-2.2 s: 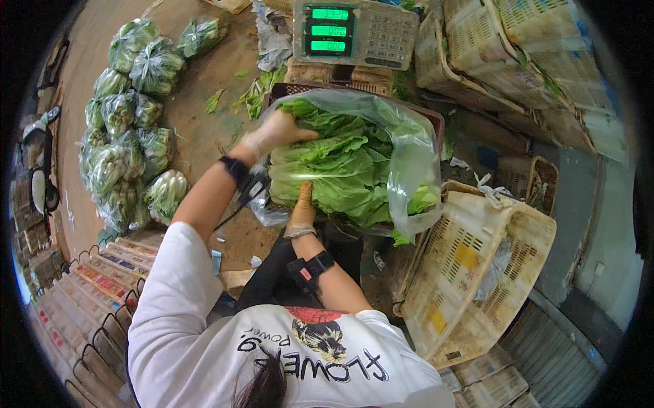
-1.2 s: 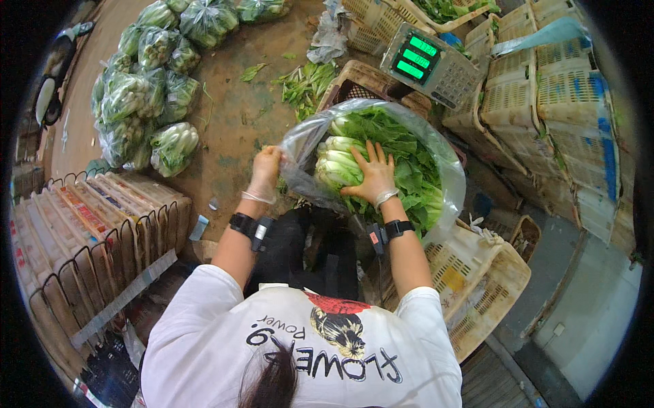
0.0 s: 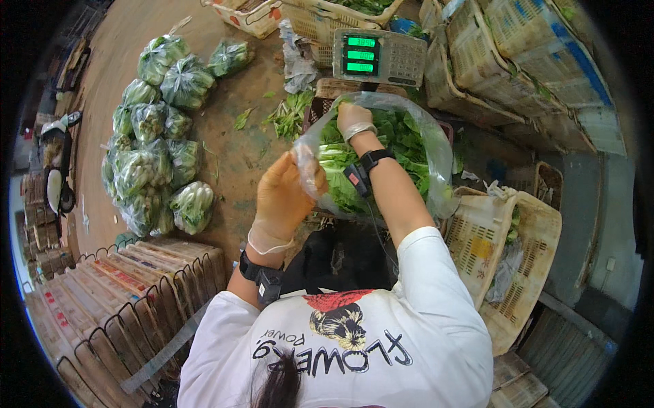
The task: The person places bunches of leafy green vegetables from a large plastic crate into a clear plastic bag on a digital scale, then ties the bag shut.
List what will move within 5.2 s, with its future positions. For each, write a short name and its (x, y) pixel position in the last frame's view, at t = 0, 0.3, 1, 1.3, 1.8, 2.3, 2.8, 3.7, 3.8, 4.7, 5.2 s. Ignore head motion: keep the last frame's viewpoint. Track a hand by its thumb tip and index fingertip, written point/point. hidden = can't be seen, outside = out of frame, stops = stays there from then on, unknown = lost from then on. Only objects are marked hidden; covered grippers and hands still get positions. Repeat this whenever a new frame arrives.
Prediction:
clear plastic bag: (376, 155) (369, 160) (484, 205) stops
loose green leaf: hidden (414, 126) (451, 213) (434, 195) outside hidden hidden hidden hidden hidden hidden
bunch of leafy greens: hidden hidden hidden (489, 295) (489, 295) (453, 296) (452, 293) (430, 290) (430, 289) (439, 286) (429, 280)
left hand: (283, 154)/(300, 157) (276, 141)/(295, 144) (330, 114)/(328, 110) (417, 187)/(422, 172) outside (524, 255)/(521, 246) (488, 257)/(482, 255) (421, 284)/(419, 275) (418, 285)/(418, 277) (428, 261)/(431, 267) (410, 265)/(411, 264)
right hand: (344, 114)/(345, 112) (439, 138)/(442, 132) (476, 221)/(482, 212) (441, 220)/(445, 210) (448, 242)/(451, 212) (473, 314)/(474, 312) (473, 306)/(476, 309) (434, 297)/(426, 298) (435, 300)/(426, 299) (447, 304)/(441, 299) (425, 294)/(421, 289)

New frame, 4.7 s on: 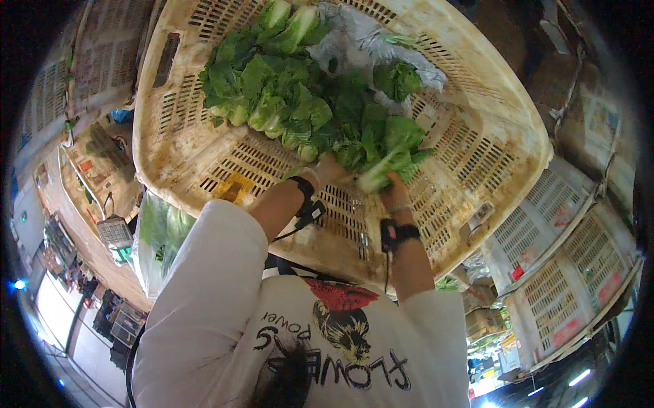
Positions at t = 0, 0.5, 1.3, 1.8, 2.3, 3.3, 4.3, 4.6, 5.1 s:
clear plastic bag: (161, 240) (161, 240) (161, 240) (161, 240) (161, 240) (161, 240) (163, 291) (151, 323) (157, 296)
bunch of leafy greens: (378, 143) (373, 139) (388, 139) (429, 126) (161, 157) (179, 242) (179, 251) (171, 238) (172, 243)
left hand: (328, 150)/(341, 145) (321, 178)/(324, 171) (358, 163)/(348, 157) (397, 156)/(396, 140) (182, 309)/(102, 289) (177, 277)/(158, 253) (173, 299)/(173, 292) (159, 331)/(159, 320) (169, 313)/(158, 300)
right hand: (390, 170)/(384, 166) (374, 170)/(374, 162) (382, 167)/(386, 158) (449, 163)/(440, 153) (279, 215)/(276, 187) (194, 267)/(197, 257) (195, 276)/(171, 263) (196, 276)/(171, 263) (186, 279)/(164, 262)

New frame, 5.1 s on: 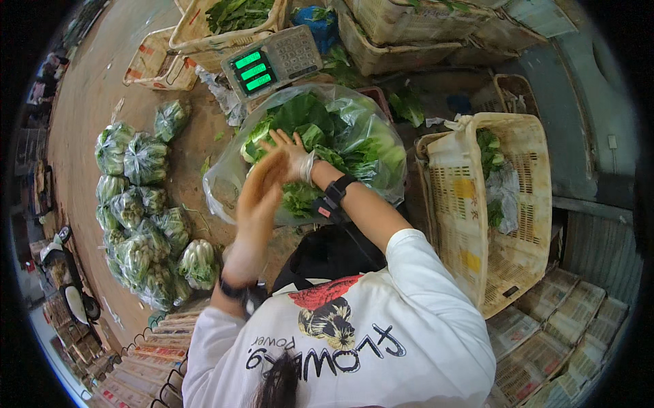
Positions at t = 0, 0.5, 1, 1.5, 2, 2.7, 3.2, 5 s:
clear plastic bag: (317, 151) (323, 150) (344, 144) (319, 151) (287, 150) stops
bunch of leafy greens: (296, 143) (298, 147) (301, 149) (308, 158) (309, 148) stops
bunch of leafy greens: (463, 174) (463, 174) (463, 174) (463, 174) (463, 174) (438, 176) (440, 176) (264, 164)
small bunch of leafy greens: hidden hidden hidden (501, 211) (458, 202) (445, 205) (460, 202) (372, 82)
left hand: (280, 186)/(274, 154) (299, 147)/(282, 127) (292, 158)/(291, 133) (255, 149)/(258, 126) (493, 161)/(484, 161) (416, 183)/(415, 174) (427, 185)/(414, 173) (327, 228)/(334, 205)
right hand: (267, 186)/(261, 141) (346, 123)/(355, 135) (466, 82)/(439, 80) (405, 131)/(402, 109) (438, 226)/(435, 215) (436, 213)/(425, 208) (444, 213)/(442, 206) (383, 121)/(365, 109)

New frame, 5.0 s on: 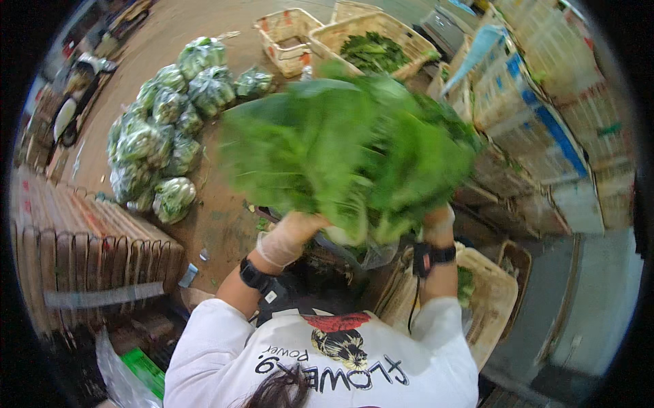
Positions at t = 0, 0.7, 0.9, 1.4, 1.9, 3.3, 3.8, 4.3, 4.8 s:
clear plastic bag: (358, 250) (358, 250) (358, 250) (358, 250) (358, 250) (375, 206) (403, 206) (370, 189) (359, 187)
bunch of leafy greens: (317, 158) (481, 251) (511, 327) (476, 297) (486, 286) (286, 168) (361, 186) (367, 208) (378, 208)
small bunch of leafy greens: (424, 163) (497, 347) (488, 384) (429, 368) (431, 335) hidden hidden hidden hidden
left hand: (315, 234)/(335, 222) (431, 282)/(441, 291) (489, 337)/(496, 342) (467, 277)/(462, 287) (466, 272)/(467, 259) (223, 196)/(241, 184) (331, 219)/(346, 209) (400, 207)/(416, 213) (384, 240)/(387, 247)
right hand: (407, 203)/(403, 187) (470, 342)/(479, 329) (469, 390)/(477, 376) (420, 365)/(418, 354) (423, 332)/(419, 327) (419, 172)/(433, 162) (466, 221)/(442, 208) (458, 225)/(439, 192) (444, 241)/(424, 223)

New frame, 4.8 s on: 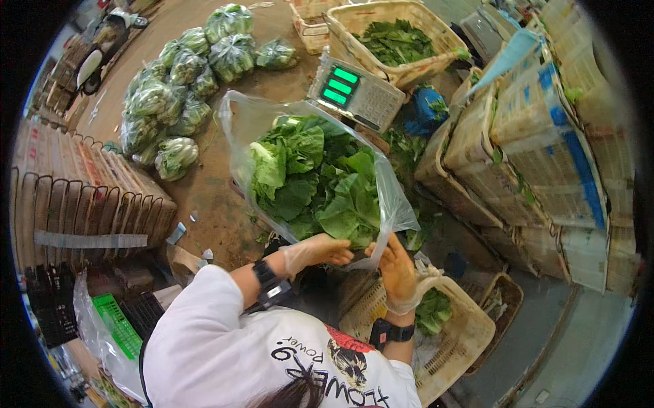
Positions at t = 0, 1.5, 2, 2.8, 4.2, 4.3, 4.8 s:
clear plastic bag: (317, 178) (317, 184) (327, 194) (317, 182) (324, 189) (328, 181) (326, 176)
bunch of leafy greens: (347, 204) (319, 202) hidden hidden hidden hidden hidden
left hand: (346, 241)/(352, 249) (252, 137)/(257, 137) (332, 155)/(350, 155) (317, 182)/(308, 168) (323, 119)/(320, 119) (344, 106)/(345, 108) (354, 168)/(369, 125)
right hand: (401, 260)/(388, 233) (358, 217)/(366, 196) (348, 184)/(363, 164) (307, 162)/(326, 124) (374, 244)/(357, 238) (392, 223)/(380, 206) (347, 151)/(348, 138)

